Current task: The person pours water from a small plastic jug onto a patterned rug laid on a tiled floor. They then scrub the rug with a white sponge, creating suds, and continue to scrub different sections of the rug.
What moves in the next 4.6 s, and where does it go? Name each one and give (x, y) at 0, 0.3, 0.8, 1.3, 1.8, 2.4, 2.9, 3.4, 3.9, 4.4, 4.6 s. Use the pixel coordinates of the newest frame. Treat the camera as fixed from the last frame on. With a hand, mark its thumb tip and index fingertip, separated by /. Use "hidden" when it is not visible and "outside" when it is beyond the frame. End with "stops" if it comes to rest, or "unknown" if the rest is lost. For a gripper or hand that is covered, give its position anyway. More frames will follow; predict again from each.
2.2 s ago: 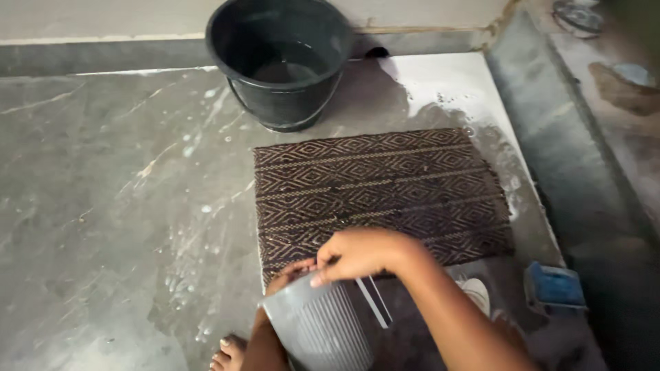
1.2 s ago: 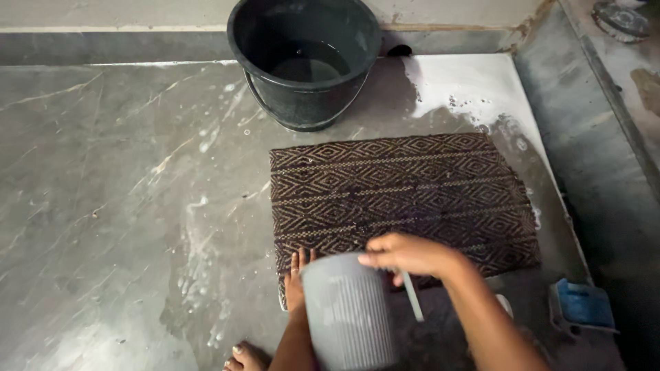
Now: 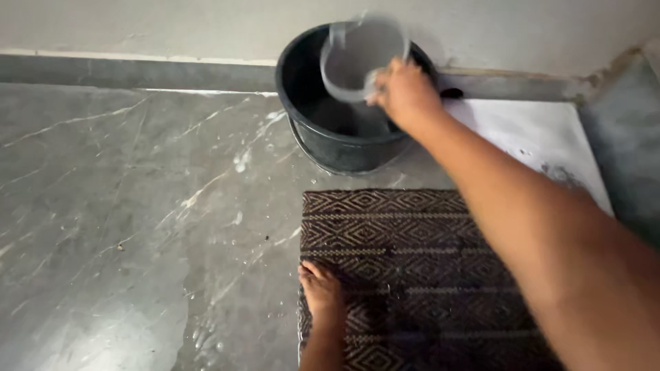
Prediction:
grey ribbed plastic jug: (365, 59) (365, 108) (344, 107) (381, 114) (337, 328) (291, 289) (242, 250) stops
white oval scrub brush: outside outside outside outside outside outside outside outside (384, 307) (517, 268) (401, 308)
left hand: (328, 281)/(314, 262) (333, 282)/(315, 271) (337, 278)/(319, 268) (334, 280)/(318, 257) (364, 360)/(353, 338) (355, 354)/(339, 338) (348, 361)/(334, 338) (345, 356)/(327, 330) (334, 322)/(325, 296) (336, 318)/(328, 291) (336, 319)/(328, 291)
right hand: (374, 104)/(379, 88) (359, 123)/(360, 117) (346, 125)/(353, 108) (432, 118)/(446, 105) (361, 362)/(366, 342) (292, 304)/(308, 291) (247, 299)/(254, 278) outside (361, 329)/(368, 280) (482, 281)/(498, 258) (392, 315)/(404, 291)

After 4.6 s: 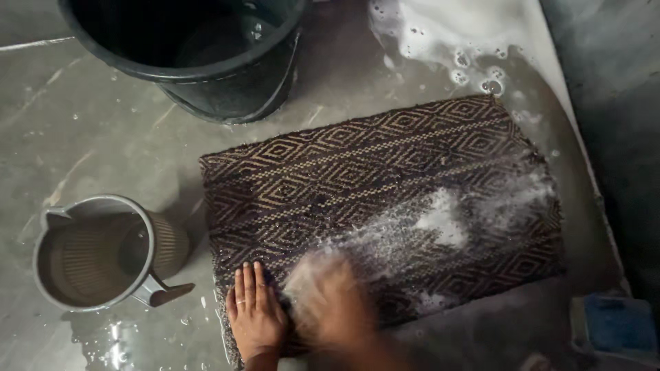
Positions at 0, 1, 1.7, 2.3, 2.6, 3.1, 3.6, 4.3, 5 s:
white oval scrub brush: (311, 280) (411, 202) (288, 249) (268, 271) (435, 142) (456, 176) (283, 230) (364, 218) (472, 192)
left hand: (270, 289)/(253, 263) (273, 293)/(254, 265) (271, 295)/(253, 268) (271, 293)/(257, 267) (271, 292)/(257, 266) (269, 292)/(253, 265) (259, 245)/(244, 220) stops
right hand: (325, 274)/(334, 244) (397, 216)/(411, 194) (314, 239)/(316, 228) (299, 261)/(301, 242) (414, 160)/(428, 132) (432, 196)/(452, 169) (297, 252)/(298, 215) (364, 251)/(374, 223) (442, 221)/(458, 191)

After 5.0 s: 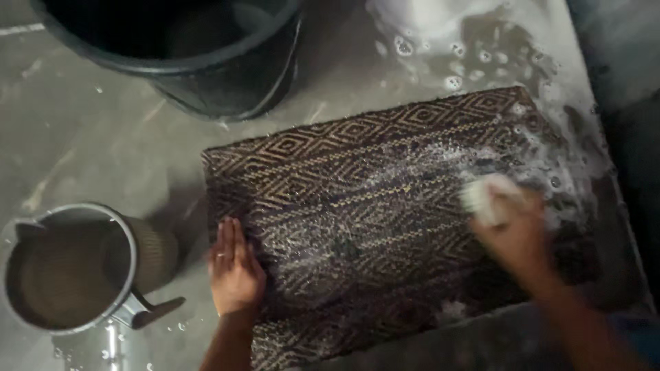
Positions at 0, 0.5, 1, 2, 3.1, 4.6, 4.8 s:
white oval scrub brush: (492, 200) (449, 232) (401, 244) (485, 194) (561, 206) (364, 245) (438, 205)
left hand: (249, 244)/(235, 219) (249, 243)/(234, 217) (249, 242)/(234, 216) (247, 240)/(233, 211) (289, 282)/(279, 252) stops
right hand: (452, 226)/(471, 194) (428, 253)/(441, 229) (391, 263)/(388, 243) (447, 214)/(475, 182) (519, 221)/(544, 194) (367, 252)/(358, 235) (429, 234)/(435, 210)

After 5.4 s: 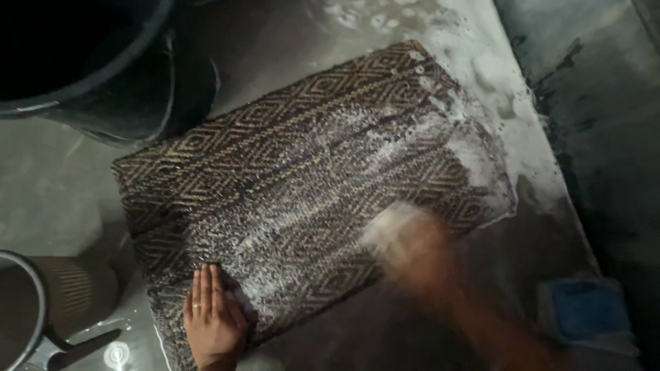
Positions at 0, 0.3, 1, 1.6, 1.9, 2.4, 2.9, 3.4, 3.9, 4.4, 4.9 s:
white oval scrub brush: (395, 230) (424, 186) (312, 265) (307, 234) (413, 154) (325, 226) (486, 155) (490, 222) (371, 184) (272, 246) (289, 228)
left hand: (229, 295)/(211, 267) (230, 295)/(214, 268) (230, 298)/(211, 270) (233, 297)/(214, 271) (231, 300)/(214, 270) (230, 299)/(214, 271) (230, 303)/(212, 272) (224, 308)/(211, 300) (258, 271)/(234, 244) (260, 273)/(238, 246) (257, 274)/(233, 248)
right hand: (371, 236)/(368, 220) (408, 204)/(416, 182) (312, 275)/(317, 242) (305, 239)/(308, 224) (384, 179)/(394, 156) (323, 261)/(313, 228) (461, 179)/(481, 141) (453, 232)/(485, 199) (369, 216)/(375, 187) (298, 260)/(290, 217) (301, 248)/(292, 213)

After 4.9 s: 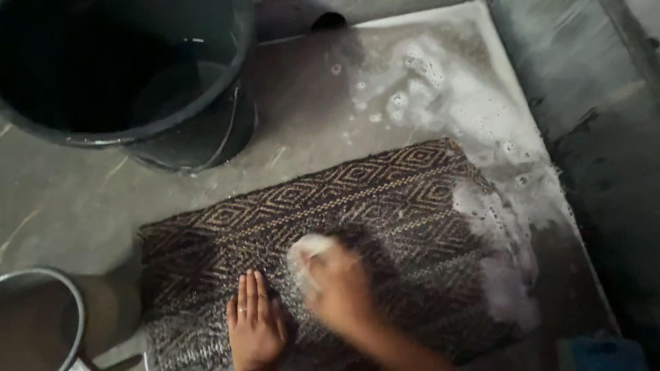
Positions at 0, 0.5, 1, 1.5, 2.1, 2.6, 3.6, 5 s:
white oval scrub brush: (312, 260) (398, 222) (511, 185) (390, 182) (376, 167) (300, 208) (394, 144) (465, 208)
left hand: (275, 302)/(255, 274) (274, 301)/(254, 274) (269, 273)/(258, 262) (251, 252)/(234, 226) (251, 252)/(232, 225) (253, 250)/(235, 224) stops
right hand: (322, 281)/(318, 246) (386, 234)/(395, 215) (483, 195)/(508, 167) (382, 207)/(395, 185) (365, 193)/(379, 165) (314, 233)/(311, 204) (366, 169)/(375, 141) (446, 223)/(472, 190)

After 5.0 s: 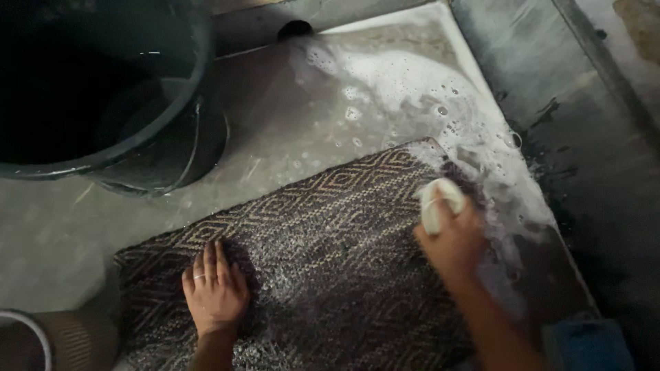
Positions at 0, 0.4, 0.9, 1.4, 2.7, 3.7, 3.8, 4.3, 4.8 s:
brown diamond-patterned rug: (315, 280) (315, 280) (319, 314) (348, 258) (349, 239) (326, 223) (329, 221) (349, 238) (359, 253)
white oval scrub brush: (440, 205) (446, 220) (458, 312) (479, 318) outside (281, 285) (281, 277) (289, 270) (321, 270)
left hand: (233, 266)/(213, 243) (224, 311)/(195, 297) (257, 322)/(186, 317) (300, 247)/(254, 201) (284, 233)/(270, 185) (285, 271)/(261, 257) (311, 282)/(262, 264) (315, 288)/(281, 254) (337, 294)/(307, 250)
right hand: (423, 221)/(446, 188) (424, 245)/(443, 200) (426, 330)/(466, 291) (443, 331)/(487, 301) outside/(459, 328) (325, 283)/(327, 232) (336, 265)/(339, 219) (344, 293)/(364, 252) (333, 324)/(371, 280)

